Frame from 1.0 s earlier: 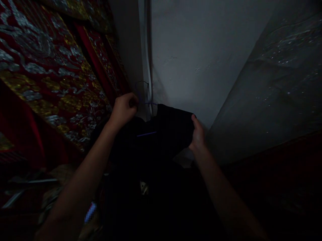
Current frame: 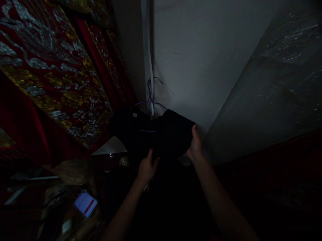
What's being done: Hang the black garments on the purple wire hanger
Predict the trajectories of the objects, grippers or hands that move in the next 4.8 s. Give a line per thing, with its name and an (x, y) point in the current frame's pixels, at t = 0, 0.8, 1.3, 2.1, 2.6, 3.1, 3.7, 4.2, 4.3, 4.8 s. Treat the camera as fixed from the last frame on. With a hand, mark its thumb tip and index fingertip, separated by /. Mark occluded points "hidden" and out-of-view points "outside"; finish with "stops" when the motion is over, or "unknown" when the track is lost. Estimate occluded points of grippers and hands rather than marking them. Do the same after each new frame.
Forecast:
black short-sleeved garment: (153, 146) (148, 150) (148, 147) (154, 149) (155, 149) (153, 149) (156, 149) (150, 143) (148, 145) (166, 156)
left hand: (158, 157)/(154, 149) (99, 146)/(76, 134) (106, 121)/(95, 108) (162, 170)/(158, 163) (159, 171)/(159, 168) (160, 167)/(161, 169) (154, 115)/(154, 116) unknown
right hand: (194, 123)/(182, 123) (163, 162)/(166, 167) (150, 198)/(147, 189) (158, 163)/(164, 166) (158, 162)/(159, 166) (155, 123)/(155, 131) (159, 119)/(159, 126) (156, 140)/(158, 148) (154, 143)/(156, 150) (155, 162)/(156, 148)

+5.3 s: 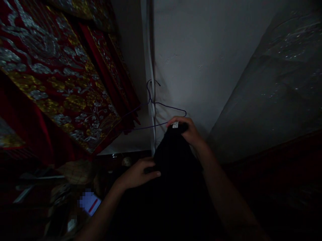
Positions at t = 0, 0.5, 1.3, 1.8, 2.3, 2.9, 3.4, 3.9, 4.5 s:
purple wire hanger: (149, 107) (149, 107) (151, 106) (153, 103) (151, 104) (128, 129) (172, 108) (156, 106) (156, 107)
black short-sleeved garment: (174, 171) (152, 161) (154, 155) (167, 151) (159, 146) (141, 161) (149, 159) (149, 155) (147, 152)
left hand: (160, 174)/(156, 176) (119, 145)/(119, 152) (125, 118)/(130, 115) (127, 116)/(129, 115) (123, 117)/(126, 117) (144, 115)/(147, 122) (124, 128)/(133, 127) (128, 143)/(126, 140) (124, 162)/(114, 159)
right hand: (170, 129)/(167, 126) (168, 131)/(167, 132) (181, 122)/(188, 105) (200, 110)/(198, 116) (200, 115)/(184, 119) (160, 148)/(160, 124) (186, 136)/(191, 114) (178, 137)/(180, 115) (156, 167)/(157, 175)

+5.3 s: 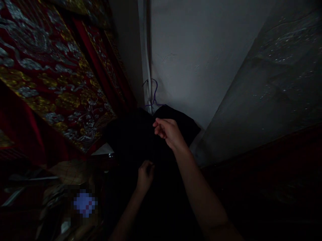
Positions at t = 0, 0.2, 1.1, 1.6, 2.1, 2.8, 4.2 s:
purple wire hanger: (154, 105) (154, 105) (154, 105) (154, 105) (154, 105) (154, 105) (161, 106)
black short-sleeved garment: (148, 147) (150, 149) (147, 152) (155, 194) (157, 184) (153, 179) (150, 165)
left hand: (154, 165)/(155, 166) (148, 149)/(148, 141) unknown
right hand: (156, 118)/(154, 126) (156, 125)/(153, 134) (155, 159)/(157, 170) (149, 170)/(144, 161) (151, 149)/(148, 151) (155, 147)/(159, 151) (172, 133)/(180, 140)

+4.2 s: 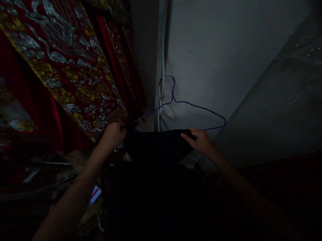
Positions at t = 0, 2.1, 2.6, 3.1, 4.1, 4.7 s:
purple wire hanger: (174, 106) (161, 105) (164, 105) (167, 104) (135, 141) (159, 99)
black short-sleeved garment: (156, 164) (158, 154) (165, 153) (166, 153) (147, 173) (159, 143)
left hand: (125, 129)/(126, 133) (139, 109)/(141, 105) (142, 112)/(143, 112) (134, 111)/(136, 111) (132, 152)/(133, 159) (146, 133)/(151, 127)

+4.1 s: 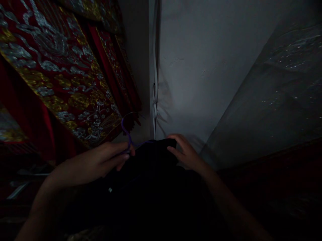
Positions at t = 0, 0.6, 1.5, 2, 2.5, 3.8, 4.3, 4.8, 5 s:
purple wire hanger: (131, 145) (152, 103) (152, 108) stops
black short-sleeved garment: (143, 177) (155, 146) (155, 148) (155, 149) (156, 149) (147, 146) (150, 147) (148, 154) (151, 164)
left hand: (128, 157)/(129, 164) (142, 137)/(146, 131) (153, 174)/(149, 164) (154, 174)/(157, 177) (160, 176)/(162, 175) (108, 119)/(113, 122) (125, 116)/(127, 118) (126, 151)/(133, 153) (133, 153)/(137, 155)
right hand: (170, 145)/(168, 140) (190, 109)/(190, 114) (152, 171)/(155, 177) (155, 172)/(158, 175) (161, 163)/(163, 171) (155, 151)/(156, 159) (156, 155)/(159, 164) (155, 156)/(156, 165) (153, 171)/(155, 156)

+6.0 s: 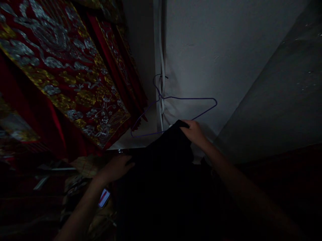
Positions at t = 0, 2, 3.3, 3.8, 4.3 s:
purple wire hanger: (162, 104) (159, 100) (181, 102) (165, 103) (165, 104)
black short-sleeved garment: (164, 167) (167, 146) (166, 153) (163, 153) (157, 150)
left hand: (135, 164)/(134, 165) (136, 111)/(137, 112) (107, 135)/(124, 124) (147, 155)/(142, 151) (139, 162)/(127, 159)
right hand: (179, 128)/(176, 129) (222, 111)/(206, 114) (203, 131)/(211, 114) (190, 141)/(198, 127) (163, 160)/(166, 173)

